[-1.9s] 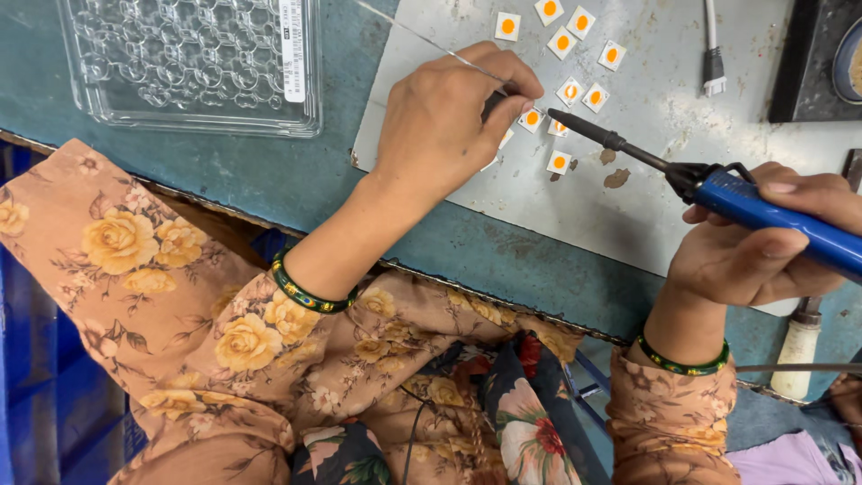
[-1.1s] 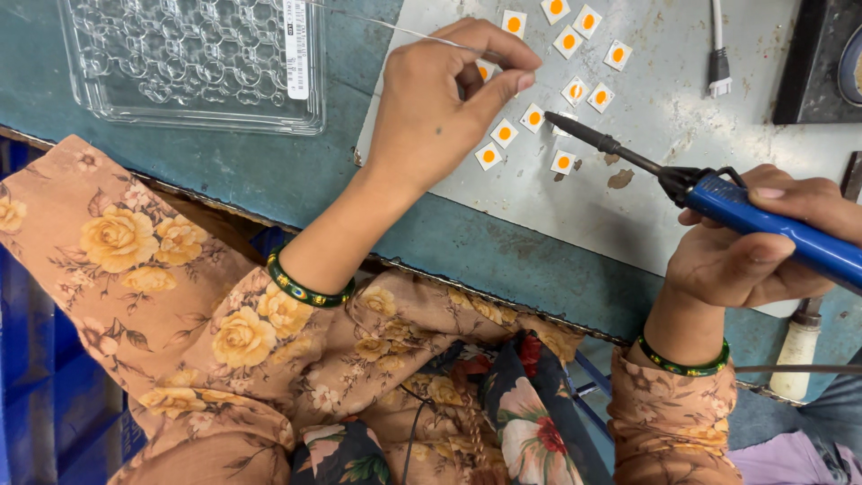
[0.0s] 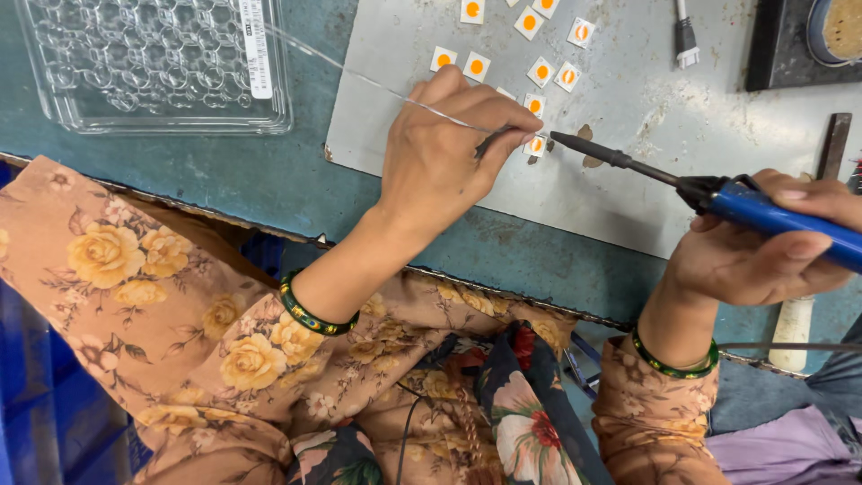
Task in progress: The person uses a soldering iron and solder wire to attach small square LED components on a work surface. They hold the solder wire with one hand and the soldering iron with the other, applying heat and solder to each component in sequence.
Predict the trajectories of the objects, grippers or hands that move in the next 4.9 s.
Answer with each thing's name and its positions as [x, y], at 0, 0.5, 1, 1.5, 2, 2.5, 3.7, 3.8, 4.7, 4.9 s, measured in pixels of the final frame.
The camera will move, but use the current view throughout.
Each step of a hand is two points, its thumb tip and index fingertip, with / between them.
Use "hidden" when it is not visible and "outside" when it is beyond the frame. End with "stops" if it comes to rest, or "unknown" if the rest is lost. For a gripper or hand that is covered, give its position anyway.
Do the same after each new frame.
blue soldering iron: [721, 198] [711, 207] [698, 225] [718, 226] [703, 224] [699, 227] [725, 220] [719, 219] [684, 225] [685, 226]
silver solder wire: [411, 101] [412, 94] [413, 91] [413, 93] [414, 93] [414, 91] [414, 133] [425, 115] [416, 116] [416, 117]
left hand: [525, 133]/[527, 126] [525, 132]/[528, 127] [527, 132]/[530, 126] [527, 133]/[530, 127] [531, 131]/[531, 127] [532, 131]/[532, 127] [509, 158]/[499, 150] [510, 162]/[496, 153] [504, 148]/[495, 145] [505, 149]/[497, 147]
right hand: [816, 232]/[804, 202] [799, 249]/[792, 209] [774, 277]/[784, 254] [800, 280]/[804, 252] [775, 277]/[786, 248] [763, 284]/[770, 250] [826, 269]/[802, 238] [819, 266]/[809, 233] [754, 274]/[760, 237] [754, 275]/[760, 241]

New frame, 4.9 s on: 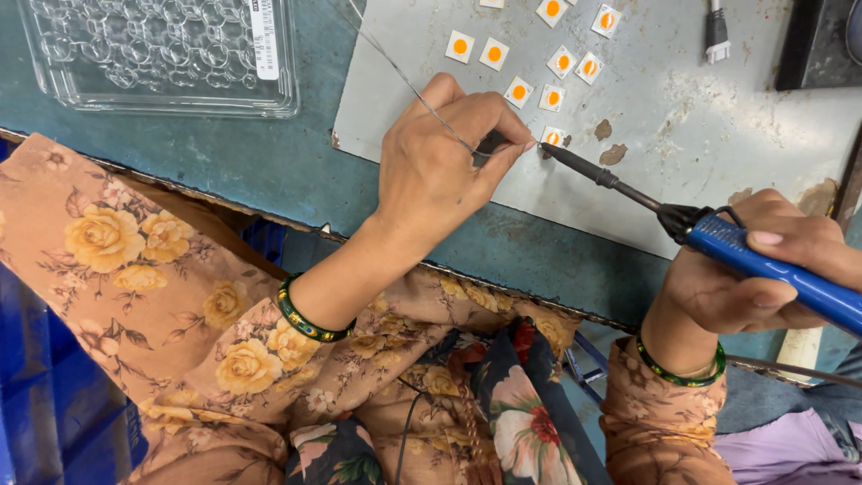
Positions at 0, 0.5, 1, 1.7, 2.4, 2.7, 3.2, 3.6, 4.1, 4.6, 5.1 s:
blue soldering iron: [700, 228] [702, 238] [734, 229] [844, 131] [789, 155] [776, 167] [734, 190] [712, 201] [700, 201] [699, 203] [706, 202]
silver solder wire: [428, 105] [419, 110] [406, 119] [351, 47] [375, 50] [386, 31] [435, 50] [442, 60] [438, 56] stops
left hand: [518, 142]/[511, 139] [520, 142]/[514, 138] [504, 132]/[490, 122] [418, 61]/[472, 86] [441, 69]/[448, 41] [458, 77]/[449, 65] [496, 90]/[471, 75] [498, 93]/[470, 90] stops
right hand: [771, 281]/[778, 246] [772, 299]/[779, 262] [835, 287]/[828, 247] outside outside outside [858, 241]/[852, 201] [805, 258]/[822, 226] [779, 263]/[823, 225] [779, 262]/[838, 234] [794, 251]/[846, 221]

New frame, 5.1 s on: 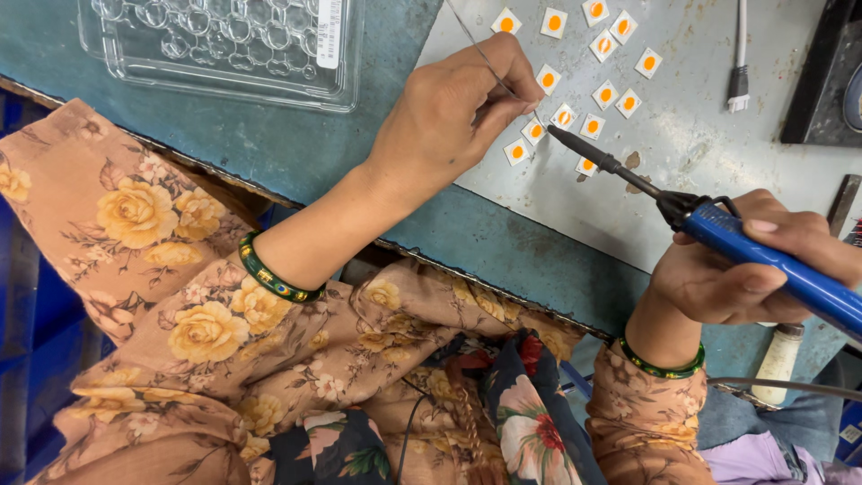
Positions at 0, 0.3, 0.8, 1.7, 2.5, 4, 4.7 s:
blue soldering iron: [698, 218] [695, 220] [694, 223] [699, 223] [677, 216] [704, 221] [669, 215]
silver solder wire: [485, 59] [485, 60] [484, 61] [483, 56] [459, 66] [434, 62] [430, 75]
left hand: [531, 97]/[517, 89] [528, 98]/[516, 93] [527, 97]/[506, 100] [529, 93]/[513, 84] [509, 97]/[490, 88] [488, 86]/[468, 76] [486, 96]/[468, 89]
right hand: [771, 263]/[813, 238] [762, 271]/[803, 244] [760, 277]/[765, 252] [769, 274]/[776, 248] [749, 270]/[751, 231] [785, 277]/[790, 244] [729, 268]/[739, 225]

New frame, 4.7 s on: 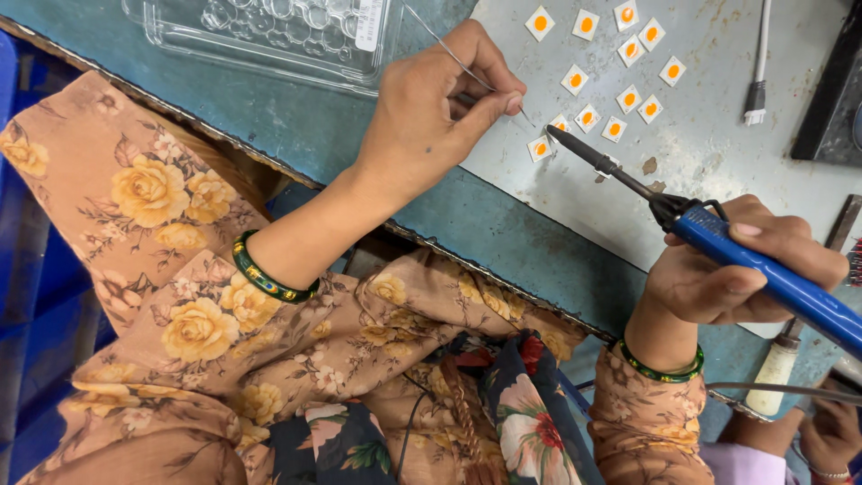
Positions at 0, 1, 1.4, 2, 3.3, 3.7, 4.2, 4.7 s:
blue soldering iron: [690, 221] [710, 225] [725, 225] [693, 219] [691, 224] [689, 224] [693, 225] [706, 227]
silver solder wire: [461, 66] [461, 67] [492, 66] [471, 72] stops
left hand: [515, 91]/[499, 83] [523, 103]/[505, 92] [543, 96]/[525, 84] [525, 104]/[515, 94] [530, 106]/[515, 96] [527, 107]/[514, 96] [530, 103]/[514, 93] [531, 96]/[516, 88]
right hand: [749, 276]/[758, 235] [792, 272]/[838, 235] [809, 275]/[836, 240] [774, 264]/[779, 238] [761, 276]/[767, 250] [756, 273]/[765, 246] [765, 275]/[765, 252] [786, 279]/[787, 250]

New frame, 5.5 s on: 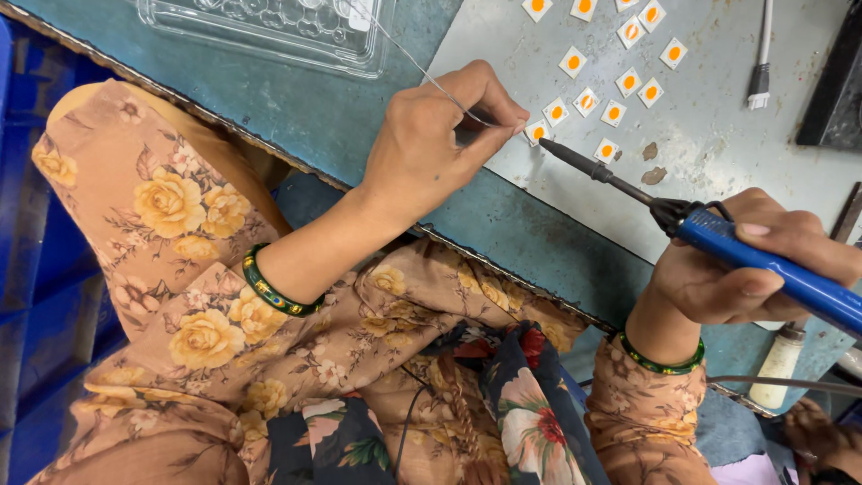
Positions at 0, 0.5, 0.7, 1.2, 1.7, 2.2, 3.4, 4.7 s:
blue soldering iron: [691, 224] [678, 227] [677, 228] [712, 227] [757, 169] [750, 168] [752, 170] [721, 177]
silver solder wire: [442, 89] [440, 89] [441, 89] [440, 91] [490, 19] [545, 6] outside [510, 15]
left hand: [514, 122]/[501, 113] [511, 121]/[498, 112] [514, 119]/[498, 112] [516, 112]/[500, 107] [552, 34]/[534, 27] [585, 33]/[578, 8] [581, 15]/[562, 10] [563, 37]/[551, 17]
right hand: [763, 273]/[795, 251] [752, 274]/[761, 248] [742, 275]/[760, 251] [811, 273]/[805, 248] [821, 236]/[832, 192] [829, 230]/[833, 189] [827, 237]/[831, 191] [785, 229]/[808, 193]

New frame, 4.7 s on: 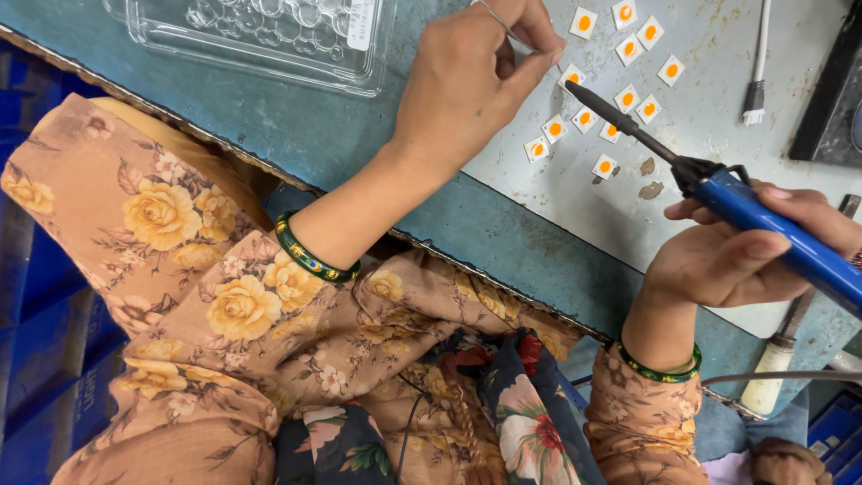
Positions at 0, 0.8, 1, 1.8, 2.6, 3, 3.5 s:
blue soldering iron: [708, 187] [746, 138] [753, 140] [724, 154] [711, 158] stops
silver solder wire: [504, 26] outside outside [521, 18] [529, 16] [530, 16] [494, 19]
left hand: [556, 48]/[544, 29] outside outside [551, 26]/[536, 15] [552, 31]/[538, 16] [556, 26]/[540, 15] [530, 31]/[512, 17]
right hand: [772, 239]/[792, 204] [823, 202]/[834, 159] [835, 197]/[841, 151] [797, 215]/[801, 174] [784, 213]/[791, 170] stops

